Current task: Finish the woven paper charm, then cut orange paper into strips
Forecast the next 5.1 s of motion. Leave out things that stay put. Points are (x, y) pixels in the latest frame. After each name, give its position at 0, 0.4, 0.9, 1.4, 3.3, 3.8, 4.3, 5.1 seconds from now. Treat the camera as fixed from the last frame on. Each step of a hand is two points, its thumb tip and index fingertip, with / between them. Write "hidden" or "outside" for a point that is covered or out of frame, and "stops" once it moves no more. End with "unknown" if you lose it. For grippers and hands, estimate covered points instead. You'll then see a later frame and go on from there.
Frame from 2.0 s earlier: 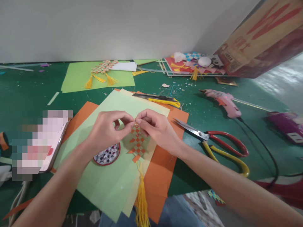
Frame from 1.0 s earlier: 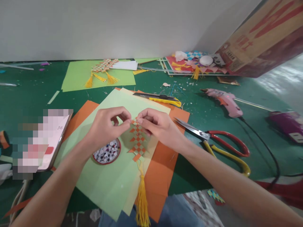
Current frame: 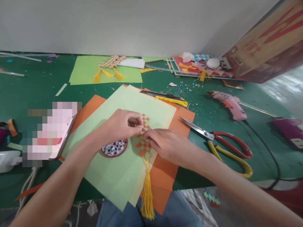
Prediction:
woven paper charm with yellow tassel: (144, 139) (145, 139) (144, 137) (143, 137) (133, 134) (115, 57) (115, 63) (115, 63)
small red dish of googly eyes: (114, 146) (114, 146) (114, 146) (114, 146) (114, 146) (114, 146) (114, 146) (87, 104)
left hand: (139, 128)/(141, 131) (139, 128)/(141, 132) (139, 127)/(141, 131) (146, 122)/(145, 127) (150, 129)/(155, 100) (122, 37)/(114, 25) (120, 102)/(117, 102) (98, 113)/(85, 89)
right hand: (150, 139)/(147, 142) (150, 138)/(148, 143) (153, 146)/(147, 144) (159, 129)/(150, 127) unknown

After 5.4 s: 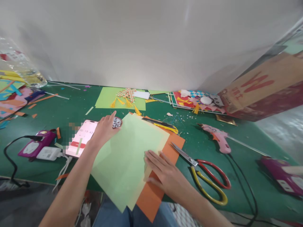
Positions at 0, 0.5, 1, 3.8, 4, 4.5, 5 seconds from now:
pale green paper sheet: (129, 156) (129, 156) (129, 156) (192, 193) (187, 189) hidden hidden
pale yellow paper sheet: (138, 190) (138, 190) (138, 190) (122, 158) (121, 159) (130, 163) (119, 152)
left hand: (119, 127)/(115, 112) (119, 131)/(118, 116) (140, 188)/(142, 166) (143, 165)/(142, 150) (140, 167)/(139, 151) (144, 174)/(146, 162) (127, 173)/(131, 157)
right hand: (146, 177)/(143, 159) (163, 170)/(159, 154) (192, 156)/(188, 149) (218, 182)/(211, 188) (213, 177)/(213, 186) unknown

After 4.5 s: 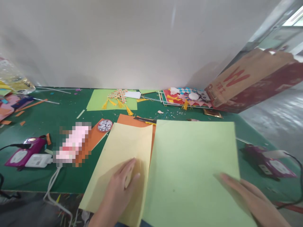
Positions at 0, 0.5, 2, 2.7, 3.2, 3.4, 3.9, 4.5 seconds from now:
pale green paper sheet: hidden hidden (136, 167) (134, 158) stops
pale yellow paper sheet: (122, 164) (111, 154) (114, 135) (113, 138) hidden hidden hidden hidden
left hand: (135, 173)/(137, 161) (119, 174)/(122, 157) (125, 158)/(129, 153) (147, 136)/(146, 129) (133, 126)/(132, 120) (133, 126)/(134, 121) (132, 125)/(133, 119) (132, 124)/(133, 118)

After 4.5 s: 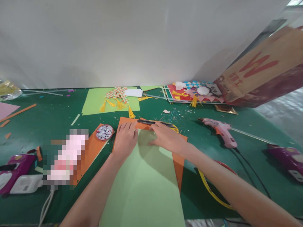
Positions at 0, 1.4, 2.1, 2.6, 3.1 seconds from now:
left hand: (136, 129)/(136, 122) (137, 132)/(140, 126) (136, 134)/(139, 129) stops
right hand: (150, 143)/(150, 133) (136, 117)/(135, 111) (105, 110)/(105, 110) (106, 108)/(104, 107) (108, 108)/(101, 106)

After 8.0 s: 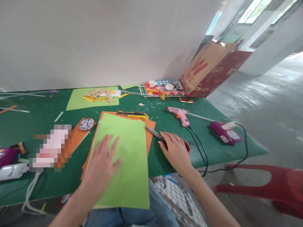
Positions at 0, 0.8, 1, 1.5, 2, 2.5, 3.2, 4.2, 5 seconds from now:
pale green paper sheet: (98, 136) (98, 136) (98, 136) (98, 136) (100, 141) (98, 139) (98, 140) (89, 148) (94, 128)
bright green paper sheet: (123, 158) (122, 142) (126, 140) (128, 155) (123, 143) (121, 139) (120, 138) (120, 153) (116, 148)
orange paper sheet: (150, 136) (150, 136) (150, 136) (150, 136) (138, 159) (134, 154) (132, 159) (147, 143) (139, 187)
left hand: (120, 158)/(120, 137) (113, 167)/(118, 154) (116, 171)/(121, 163) (130, 196)/(130, 164) (105, 173)/(117, 156) (102, 168)/(113, 152) (99, 165)/(111, 150) (100, 190)/(121, 168) (93, 189)/(114, 164)
right hand: (162, 140)/(160, 134) (154, 163)/(150, 159) (141, 195)/(137, 172) (143, 183)/(137, 188) (134, 181)/(132, 174) (133, 166)/(138, 172) (134, 176)/(129, 175) (134, 179)/(132, 180) (180, 195)/(157, 190)

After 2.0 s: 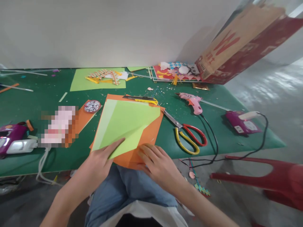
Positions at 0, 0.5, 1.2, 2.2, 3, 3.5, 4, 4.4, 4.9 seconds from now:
pale green paper sheet: (105, 121) (104, 118) (103, 119) (95, 127) (99, 106) stops
bright green paper sheet: (129, 125) (127, 121) (127, 120) (126, 135) (122, 130) (150, 131) stops
orange paper sheet: (144, 142) (141, 136) (138, 141) (155, 126) (148, 166) (142, 149) (135, 133) (110, 155) (120, 149)
left hand: (112, 153)/(123, 137) (108, 148)/(119, 133) (106, 144)/(117, 131) (106, 168)/(126, 149) (99, 166)/(119, 145) (127, 186)/(125, 153) (69, 177)/(68, 157) (76, 159)/(79, 140) (107, 148)/(107, 136)
right hand: (139, 162)/(138, 155) (141, 147)/(144, 153) (141, 157)/(135, 156) (140, 160)/(137, 160) (196, 176)/(169, 170) unknown

